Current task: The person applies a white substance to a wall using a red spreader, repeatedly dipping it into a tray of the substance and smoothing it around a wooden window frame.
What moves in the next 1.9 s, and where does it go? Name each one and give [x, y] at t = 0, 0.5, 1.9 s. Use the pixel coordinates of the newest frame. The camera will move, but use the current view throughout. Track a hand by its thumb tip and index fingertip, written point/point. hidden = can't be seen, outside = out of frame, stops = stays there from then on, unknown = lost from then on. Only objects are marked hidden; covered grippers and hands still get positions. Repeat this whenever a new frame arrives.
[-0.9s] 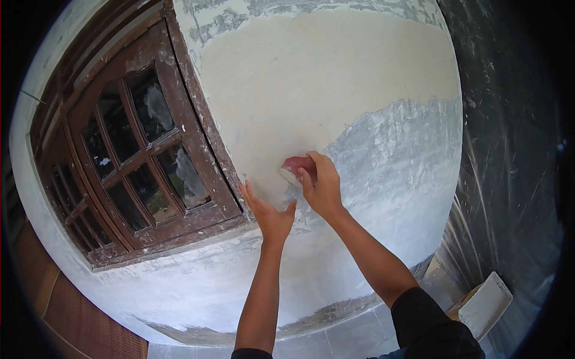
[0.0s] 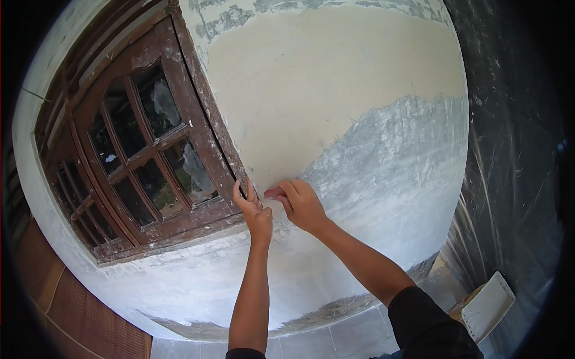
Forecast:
red plastic spreader: [275, 194] [267, 189] [286, 176]
right hand: [282, 198]/[280, 184] [277, 191]/[276, 179] [293, 180]/[296, 165]

